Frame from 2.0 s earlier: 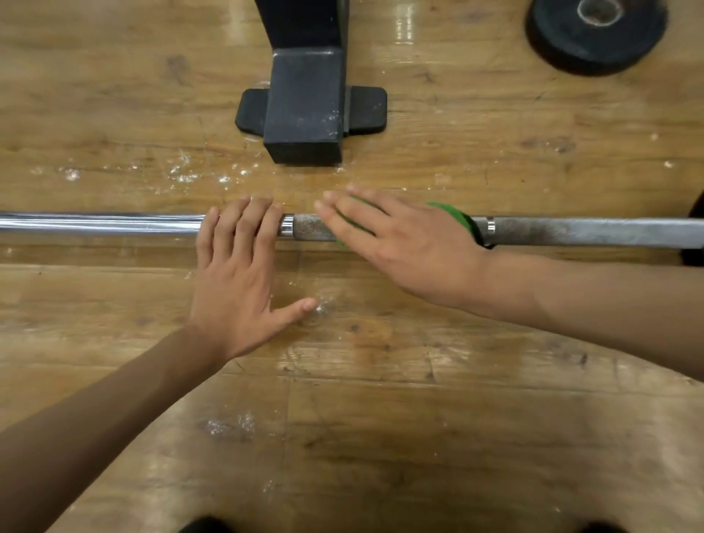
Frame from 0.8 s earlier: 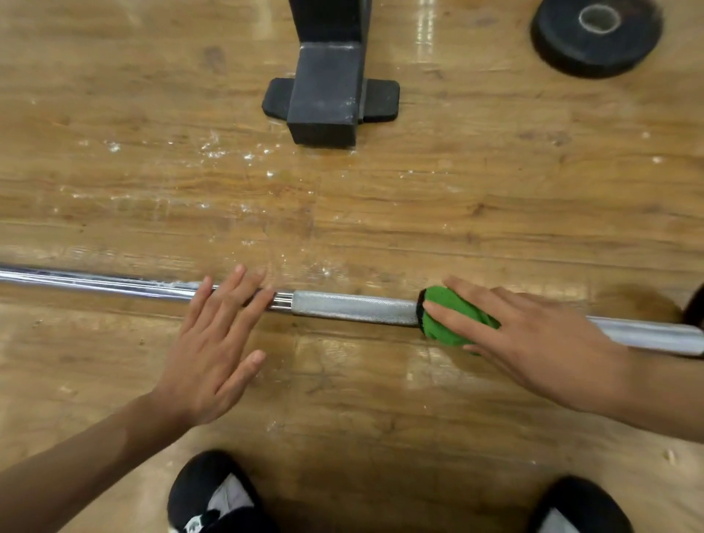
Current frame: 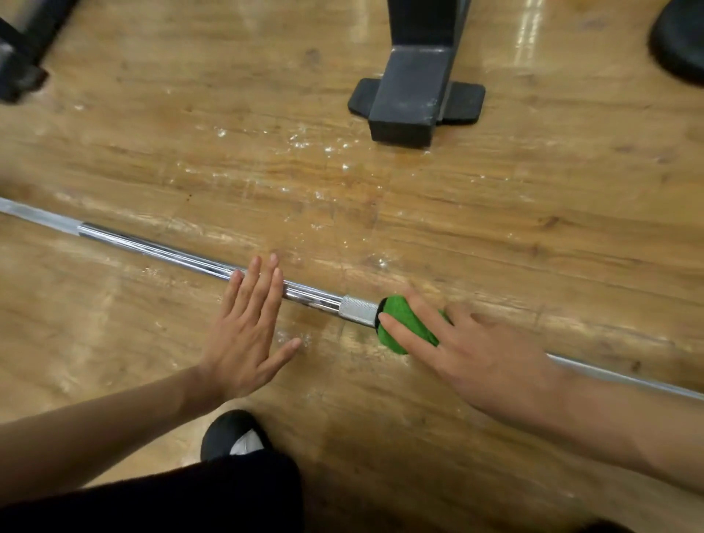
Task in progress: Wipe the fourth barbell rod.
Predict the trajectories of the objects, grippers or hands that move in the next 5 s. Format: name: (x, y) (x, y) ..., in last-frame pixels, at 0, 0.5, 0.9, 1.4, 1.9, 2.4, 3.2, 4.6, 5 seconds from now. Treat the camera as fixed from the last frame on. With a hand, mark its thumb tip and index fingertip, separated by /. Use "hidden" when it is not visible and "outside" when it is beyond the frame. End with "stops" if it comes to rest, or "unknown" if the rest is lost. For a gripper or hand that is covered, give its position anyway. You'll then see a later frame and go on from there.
chrome barbell with black plates: (205, 265) (200, 252) (190, 239) (193, 239) (185, 237) (188, 242) (188, 237) (190, 244) (181, 267)
green cloth with black trim: (416, 326) (397, 300) (382, 287) (322, 269) (278, 255) (316, 268) (270, 254) (328, 277) (233, 273)
left hand: (302, 328)/(281, 265) (262, 310)/(256, 245) (233, 292)/(236, 233) (225, 273)/(223, 217) (215, 260)/(223, 215) (208, 249)/(213, 205) (208, 251)/(213, 206) (203, 252)/(210, 212) (192, 280)/(203, 242)
right hand: (454, 345)/(396, 313) (448, 333)/(373, 276) (411, 318)/(350, 260) (334, 290)/(299, 247) (236, 257)/(254, 226) (280, 242)/(296, 252) (238, 245)/(258, 237) (311, 264)/(324, 265) (220, 283)/(225, 251)

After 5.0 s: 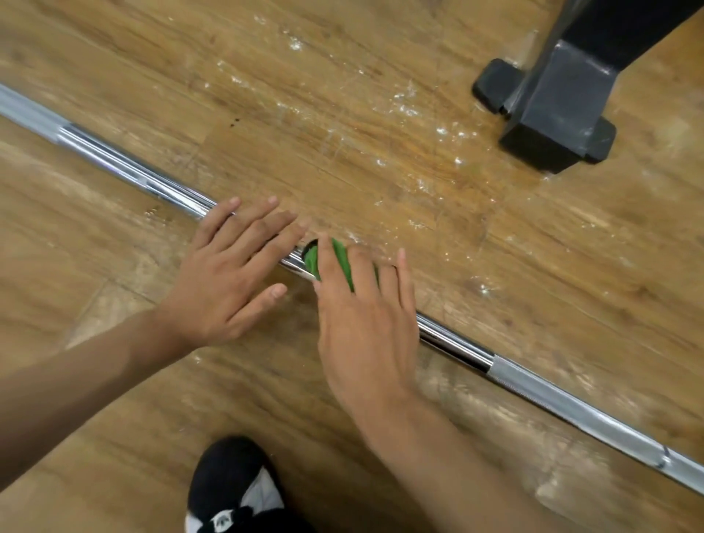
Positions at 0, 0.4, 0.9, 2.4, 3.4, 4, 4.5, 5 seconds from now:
chrome barbell with black plates: (269, 246) (240, 291) (229, 307) (319, 151) (363, 98) (359, 129) (331, 198) (278, 271)
green cloth with black trim: (347, 274) (362, 350) (418, 400) (428, 202) (450, 150) (440, 173) (475, 274) (439, 351)
left hand: (290, 271)/(298, 214) (265, 325)/(268, 260) (262, 360)/(265, 273) (346, 166)/(341, 123) (392, 113)/(373, 86) (374, 138)/(353, 121) (345, 224)/(323, 177) (296, 307)/(288, 238)
right hand: (328, 284)/(335, 239) (381, 373)/(338, 313) (440, 423)/(387, 362) (375, 222)/(396, 151) (398, 133)/(418, 107) (395, 134)/(398, 113) (407, 263)/(421, 222) (402, 389)/(408, 314)

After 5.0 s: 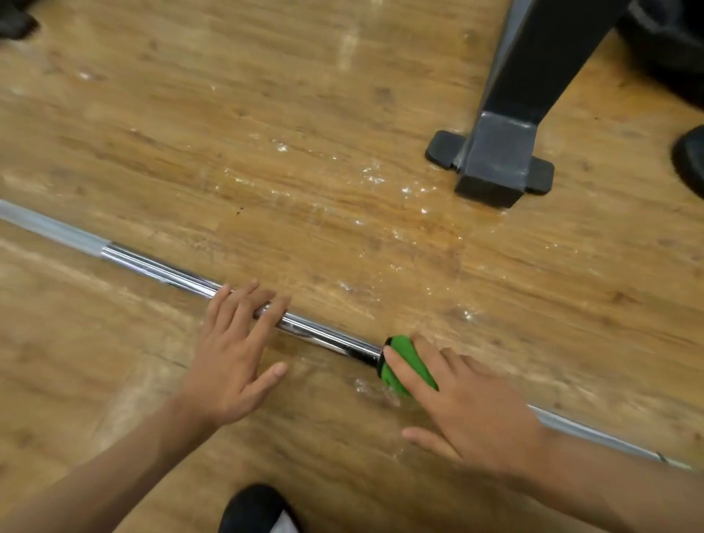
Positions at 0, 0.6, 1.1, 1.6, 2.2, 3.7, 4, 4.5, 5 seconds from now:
chrome barbell with black plates: (277, 319) (240, 364) (265, 315) (295, 268) (318, 235) (280, 337) (259, 371) (245, 404) (265, 357)
green cloth with black trim: (424, 371) (406, 428) (429, 377) (405, 305) (440, 274) (363, 367) (414, 433) (334, 445) (335, 384)
left hand: (294, 346)/(285, 292) (272, 398)/(270, 334) (296, 330)/(288, 288) (316, 277)/(306, 244) (338, 231)/(321, 211) (291, 372)/(274, 300) (261, 415)/(254, 339) (239, 457)/(238, 376) (272, 407)/(268, 324)
right hand: (394, 409)/(394, 343) (375, 472)/(381, 392) (399, 387)/(409, 344) (367, 281)/(369, 280) (406, 264)/(409, 248) (315, 395)/(329, 325) (402, 478)/(393, 392) (314, 490)/(320, 398) (294, 405)/(320, 349)

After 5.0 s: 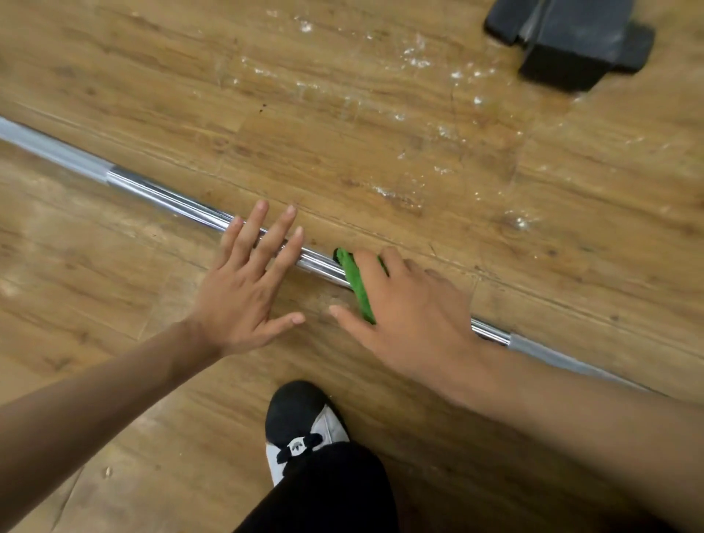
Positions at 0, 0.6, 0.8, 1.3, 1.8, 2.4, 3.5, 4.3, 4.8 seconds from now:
chrome barbell with black plates: (303, 257) (333, 138) (355, 113) (396, 73) (401, 65) (361, 68) (373, 69) (359, 85) (366, 103)
green cloth with black trim: (376, 286) (463, 184) (471, 148) (491, 99) (473, 85) (431, 77) (327, 44) (399, 90) (303, 86)
left hand: (312, 306)/(304, 223) (367, 169)/(358, 124) (382, 124)/(362, 113) (381, 78)/(374, 55) (325, 63)/(356, 29) (277, 85)/(327, 43) (256, 15)/outside (244, 39)/(250, 4) (237, 52)/(248, 7)
right hand: (335, 303)/(360, 251) (412, 206)/(431, 138) (421, 172)/(442, 108) (405, 82)/(438, 82) (403, 74)/(423, 67) (365, 99)/(406, 75) (269, 16)/(299, 21) (347, 82)/(382, 78) (239, 96)/(264, 48)

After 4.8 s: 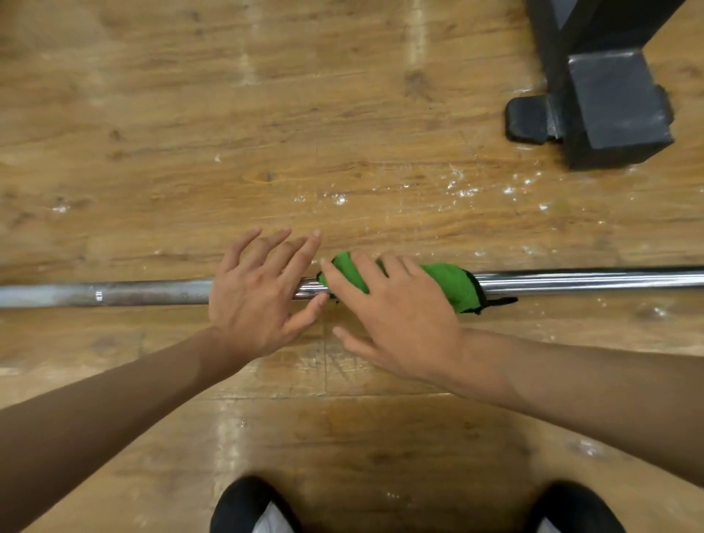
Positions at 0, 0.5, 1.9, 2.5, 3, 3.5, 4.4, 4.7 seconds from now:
chrome barbell with black plates: (489, 285) (506, 303) (480, 296) (472, 275) (477, 280) (481, 282) (470, 240) (466, 209)
green cloth with black trim: (401, 284) (412, 303) (431, 296) (495, 272) (362, 280) (388, 274) (380, 239) (484, 203)
left hand: (324, 281)/(309, 228) (324, 303)/(309, 249) (279, 290)/(277, 238) (282, 272)/(279, 218) (286, 277)/(274, 232) (287, 281)/(277, 236) (288, 238)/(271, 200) (298, 219)/(281, 176)
right hand: (341, 321)/(341, 259) (331, 330)/(347, 283) (369, 346)/(363, 279) (429, 293)/(440, 254) (328, 260)/(330, 252) (334, 309)/(361, 263) (344, 256)/(358, 227) (444, 224)/(468, 190)

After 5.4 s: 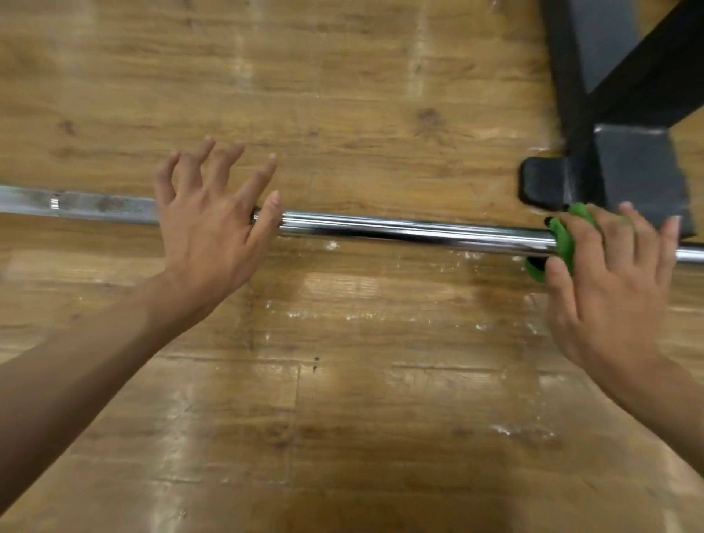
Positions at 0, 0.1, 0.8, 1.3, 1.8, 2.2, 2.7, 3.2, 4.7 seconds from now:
chrome barbell with black plates: (484, 238) (484, 237) (483, 253) (497, 346) (501, 471) outside outside (488, 505) (480, 368)
green cloth with black trim: (577, 242) (577, 233) (608, 263) (357, 334) (474, 449) outside outside (469, 480) (274, 331)
left hand: (271, 187)/(261, 155) (272, 185)/(262, 153) (269, 210)/(260, 191) (260, 323)/(255, 268) (236, 480)/(278, 396) outside/(285, 505) outside/(288, 519) (244, 503)/(289, 418) (160, 313)/(158, 259)
right hand: (544, 253)/(565, 224) (535, 241)/(556, 223) (569, 270)/(580, 243) (308, 376)/(328, 298) (420, 512)/(439, 418) outside/(504, 505) outside/(329, 513) outside/(429, 443) (222, 380)/(251, 298)

